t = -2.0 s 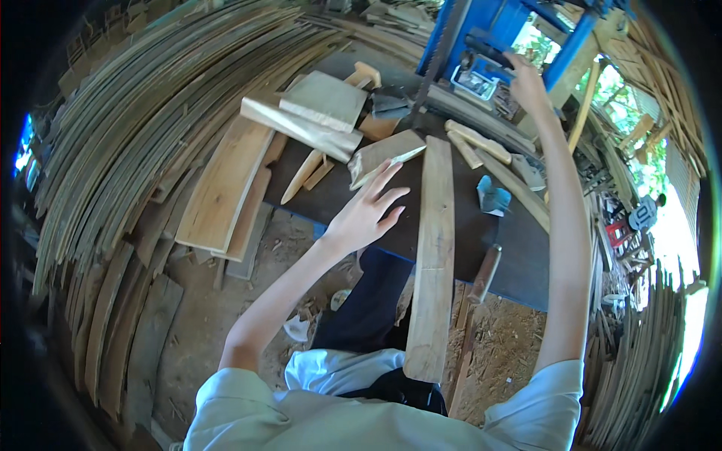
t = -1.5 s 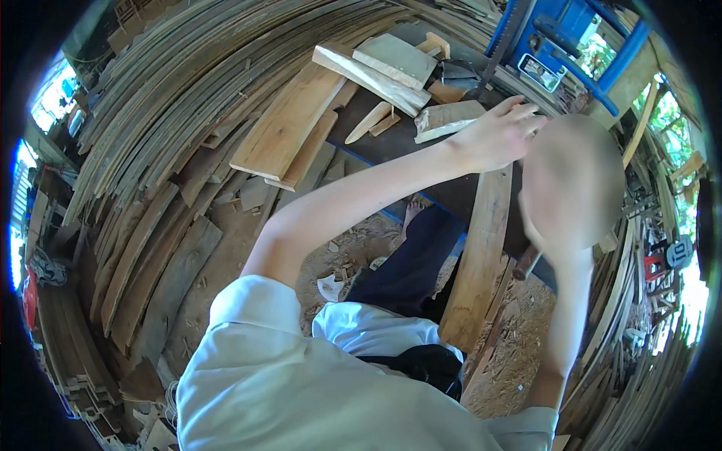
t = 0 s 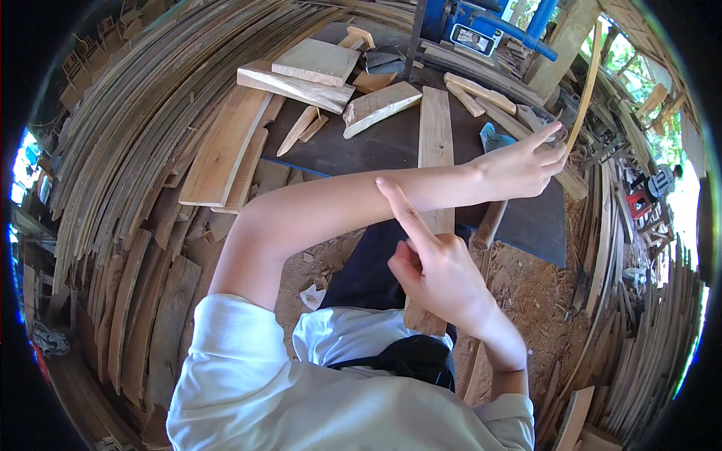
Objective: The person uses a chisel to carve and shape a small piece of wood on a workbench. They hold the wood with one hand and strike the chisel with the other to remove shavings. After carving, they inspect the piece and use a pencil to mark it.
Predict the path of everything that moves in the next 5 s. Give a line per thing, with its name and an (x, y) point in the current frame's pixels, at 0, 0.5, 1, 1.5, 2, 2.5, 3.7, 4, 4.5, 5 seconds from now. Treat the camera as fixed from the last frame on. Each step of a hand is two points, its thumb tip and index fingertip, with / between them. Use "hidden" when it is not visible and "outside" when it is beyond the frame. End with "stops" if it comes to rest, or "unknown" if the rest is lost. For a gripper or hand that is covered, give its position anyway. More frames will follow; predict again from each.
long narrow wooden plank: (437, 158) (437, 158) (437, 158) (437, 158) (437, 158) (437, 205) (443, 193) (443, 193) (444, 192) (440, 197)
wide-blade chisel with wooden handle: (496, 210) (496, 210) (496, 210) (496, 210) (496, 210) (505, 200) (463, 304) (450, 306) (433, 306) (468, 319)
right hand: (408, 251)/(390, 181) (389, 274)/(360, 201) (404, 251)/(390, 180) (414, 233)/(419, 163) (396, 285)/(364, 246) (482, 218)/(494, 206) (451, 373)/(447, 362) (425, 399)/(430, 377) (397, 385)/(399, 367) (432, 385)/(445, 383)

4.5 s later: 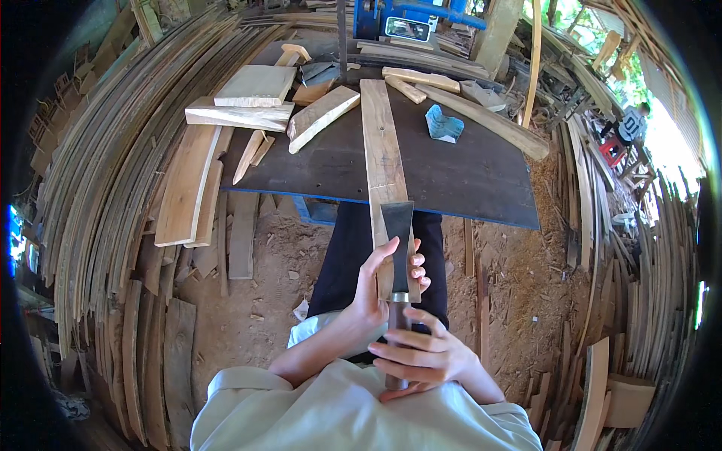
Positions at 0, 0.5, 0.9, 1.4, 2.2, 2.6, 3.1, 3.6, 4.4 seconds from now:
wide-blade chisel with wooden handle: (399, 295) (429, 301) (423, 304) (426, 296) (423, 280) (422, 268) (423, 268) (419, 271) (418, 265)
left hand: (394, 238)/(419, 243) (369, 238)/(408, 241) (361, 235)/(409, 233) (359, 237)/(406, 241) (356, 241)/(404, 244) (360, 239)/(404, 241) stops
right hand: (388, 379)/(384, 361) (415, 372)/(430, 369) (414, 364)/(430, 368) (419, 357)/(437, 361) (411, 335)/(427, 342) (412, 324)/(425, 332) (412, 318)/(425, 328) (410, 321)/(423, 329) (412, 309)/(425, 319)

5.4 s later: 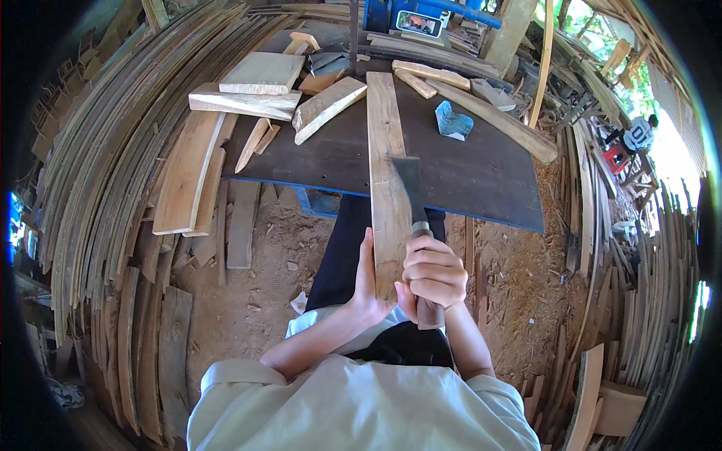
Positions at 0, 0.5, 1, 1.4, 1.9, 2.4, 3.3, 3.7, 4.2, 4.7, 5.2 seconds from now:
wide-blade chisel with wooden handle: (421, 232) (418, 242) (428, 260) (428, 259) (430, 252) (424, 245) (421, 249) (421, 248) (423, 255) (426, 258) (426, 248)
right hand: (409, 282)/(420, 293) (407, 293)/(420, 304) (414, 307)/(428, 317) (412, 307)/(426, 316) (419, 303)/(433, 314) (412, 295)/(426, 305) (405, 298)/(418, 307) (409, 298)/(420, 309) (407, 301)/(422, 312) (413, 307)/(426, 317) (408, 293)/(423, 304)

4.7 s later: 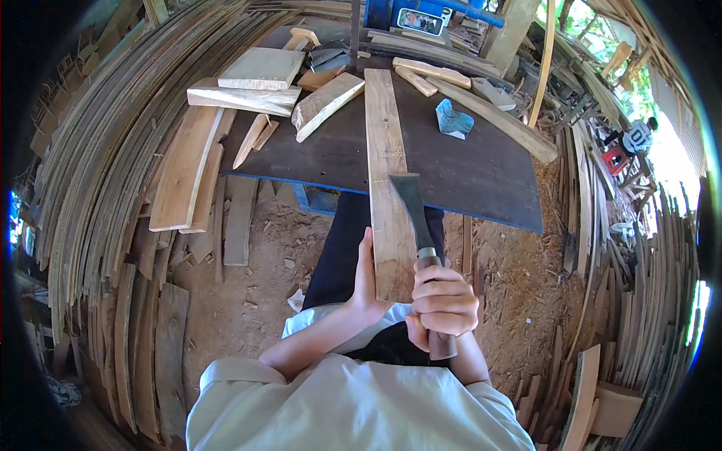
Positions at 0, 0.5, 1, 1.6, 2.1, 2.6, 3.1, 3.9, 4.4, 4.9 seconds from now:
wide-blade chisel with wooden handle: (426, 257) (426, 247) (429, 244) (422, 241) (424, 244) (419, 256) (419, 254) (418, 235) (418, 246) (418, 252)
right hand: (412, 307)/(426, 316) (408, 292)/(423, 303) (414, 296)/(428, 306) (406, 293)/(420, 304) (406, 293)/(418, 305) (404, 303)/(419, 315) (406, 303)/(419, 314) (404, 286)/(421, 298) (403, 292)/(419, 303) (404, 301)/(420, 310)

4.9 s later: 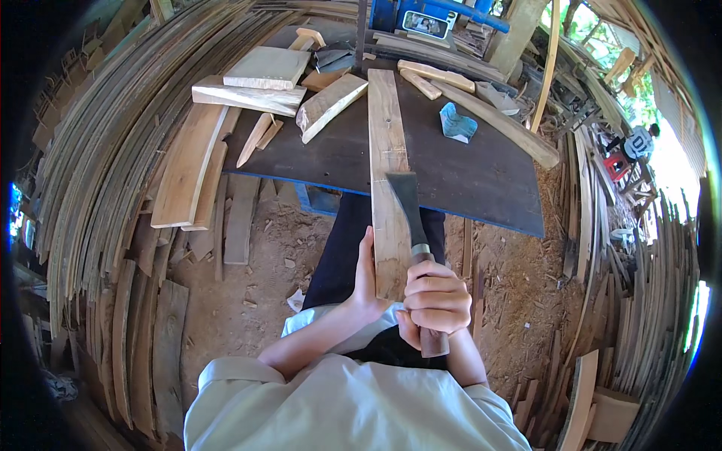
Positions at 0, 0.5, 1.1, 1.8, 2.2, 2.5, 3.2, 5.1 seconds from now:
wide-blade chisel with wooden handle: (421, 254) (423, 246) (429, 239) (440, 274) (418, 269) (419, 276) (400, 274) (414, 300)
left hand: (363, 234)/(410, 230) (365, 232)/(409, 229) (367, 231)/(411, 228) (366, 228)/(415, 242) (363, 231)/(414, 245) (360, 227)/(412, 241) (365, 229)/(417, 250) (366, 223)/(418, 244)
right hand: (406, 302)/(422, 311) (405, 293)/(423, 305) (412, 284)/(430, 295) (424, 330)/(442, 339) (404, 328)/(422, 334) (407, 335)/(426, 341) (378, 334)/(395, 340) (394, 357)/(409, 363)

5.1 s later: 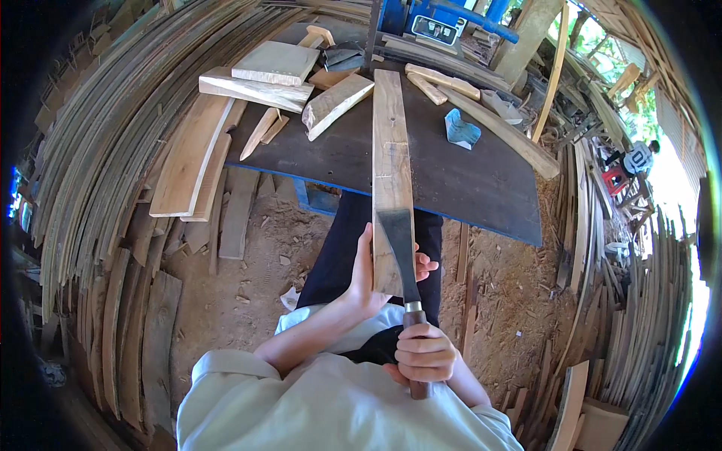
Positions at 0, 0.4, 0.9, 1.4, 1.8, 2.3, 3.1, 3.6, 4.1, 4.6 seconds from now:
wide-blade chisel with wooden handle: (412, 302) (412, 292) (413, 283) (414, 276) (414, 277) (413, 262) (417, 255) (412, 228) (410, 220) (414, 227)
left hand: (367, 223)/(417, 247) (366, 223)/(418, 248) (368, 228)/(421, 254) (367, 226)/(421, 253) (366, 225)/(421, 251) (366, 224)/(420, 246) (366, 223)/(419, 241) (365, 224)/(407, 230) stops
right hand: (390, 358)/(405, 365) (389, 344)/(402, 353) (393, 334)/(407, 345) (394, 326)/(411, 339) (395, 325)/(411, 337) (393, 315)/(408, 328) (396, 301)/(409, 314) (395, 279)/(408, 293) (392, 270)/(408, 283) (395, 277)/(410, 290)

